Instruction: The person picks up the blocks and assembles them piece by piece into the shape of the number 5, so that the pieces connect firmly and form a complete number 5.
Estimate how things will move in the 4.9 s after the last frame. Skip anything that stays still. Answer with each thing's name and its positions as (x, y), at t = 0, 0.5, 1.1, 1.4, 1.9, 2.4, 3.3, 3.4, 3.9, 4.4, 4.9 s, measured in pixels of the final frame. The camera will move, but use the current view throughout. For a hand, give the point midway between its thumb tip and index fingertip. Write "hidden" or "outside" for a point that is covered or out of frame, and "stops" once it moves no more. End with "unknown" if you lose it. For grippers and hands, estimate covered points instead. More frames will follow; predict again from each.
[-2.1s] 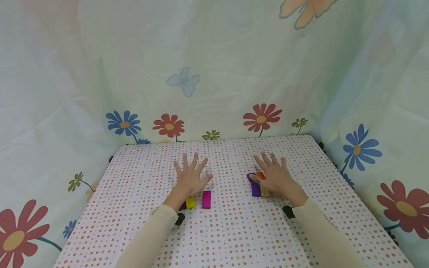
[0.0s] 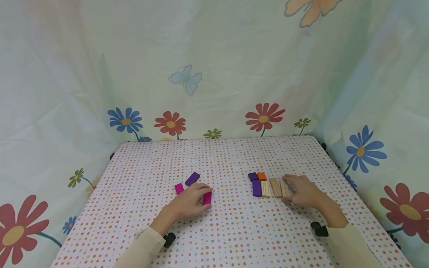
magenta rectangular block: (207, 198) (208, 200) (207, 197) (207, 195) (207, 196) (207, 195) (208, 194) (208, 193) (210, 188) (211, 183) (212, 180)
plain wooden block: (285, 188) (285, 188) (287, 187) (274, 186) (248, 192) (237, 196) (234, 194) (232, 193) (229, 186) (226, 181) (224, 178)
left hand: (222, 198) (219, 199) (219, 196) (218, 193) (219, 195) (219, 195) (219, 194) (219, 194) (220, 188) (222, 184) (222, 180)
right hand: (292, 188) (292, 189) (294, 186) (281, 186) (254, 192) (244, 197) (243, 195) (243, 194) (241, 188) (238, 180) (235, 177)

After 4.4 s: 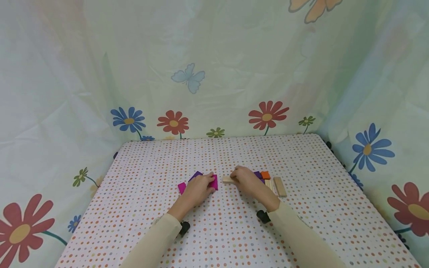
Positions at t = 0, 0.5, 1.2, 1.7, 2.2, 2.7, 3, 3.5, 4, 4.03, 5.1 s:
purple rectangular block: (196, 176) (196, 176) (196, 176) (196, 176) (197, 177) (198, 178) (197, 176) (197, 176) (198, 177) (198, 177) (216, 194)
plain wooden block: (280, 187) (280, 187) (280, 187) (280, 187) hidden hidden hidden (278, 179) (279, 181) (279, 181) (242, 185)
left hand: (225, 183) (226, 179) (227, 177) (228, 177) (221, 172) (213, 174) (208, 174) (207, 175) (208, 176) (208, 176) (227, 194)
right hand: (241, 180) (239, 176) (238, 173) (238, 173) (249, 167) (270, 170) (279, 175) (283, 179) (287, 181) (287, 181) (248, 188)

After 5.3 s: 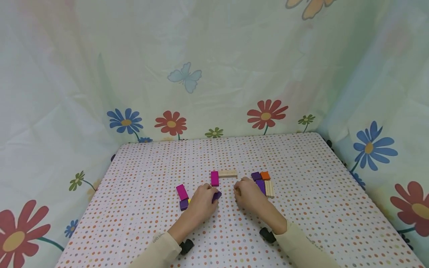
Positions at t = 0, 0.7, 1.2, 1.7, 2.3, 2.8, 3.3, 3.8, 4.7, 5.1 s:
plain wooden block: (237, 191) (240, 193) (240, 194) (237, 193) (230, 191) (227, 193) (227, 192) (226, 193) (228, 193) (232, 191)
right hand: (244, 193) (250, 196) (251, 197) (247, 194) (240, 191) (237, 193) (238, 193) (238, 193) (238, 192) (248, 182)

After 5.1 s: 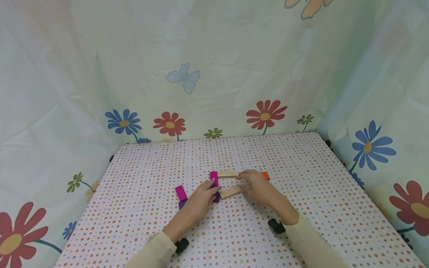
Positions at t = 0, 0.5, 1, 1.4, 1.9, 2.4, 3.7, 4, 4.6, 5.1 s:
small orange block: (265, 175) (265, 175) (263, 174) (265, 174) (268, 174) (269, 173) (243, 173) stops
right hand: (247, 183) (266, 172) (269, 174) (272, 174) (275, 173) (275, 173) (248, 173) stops

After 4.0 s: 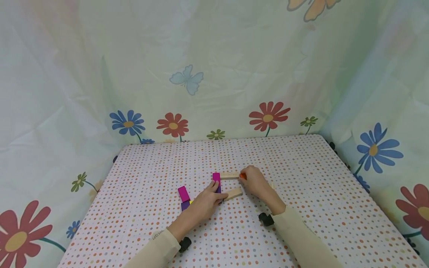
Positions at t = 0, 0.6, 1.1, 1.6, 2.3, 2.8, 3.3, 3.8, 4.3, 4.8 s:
right hand: (249, 176) (253, 179) (252, 178) (252, 177) (252, 174) (258, 169) (264, 175) (263, 177) (262, 177) (258, 179)

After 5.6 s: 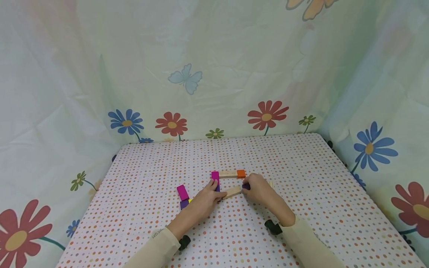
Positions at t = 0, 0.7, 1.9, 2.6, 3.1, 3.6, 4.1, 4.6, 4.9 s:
striped wooden block: (270, 191) (270, 191) (270, 191) (270, 191) (270, 191) (270, 190) (270, 190) (271, 190) (261, 195)
right hand: (252, 188) (254, 189) (253, 190) (264, 180) (272, 185) (275, 191) (276, 191) (276, 191) (267, 196)

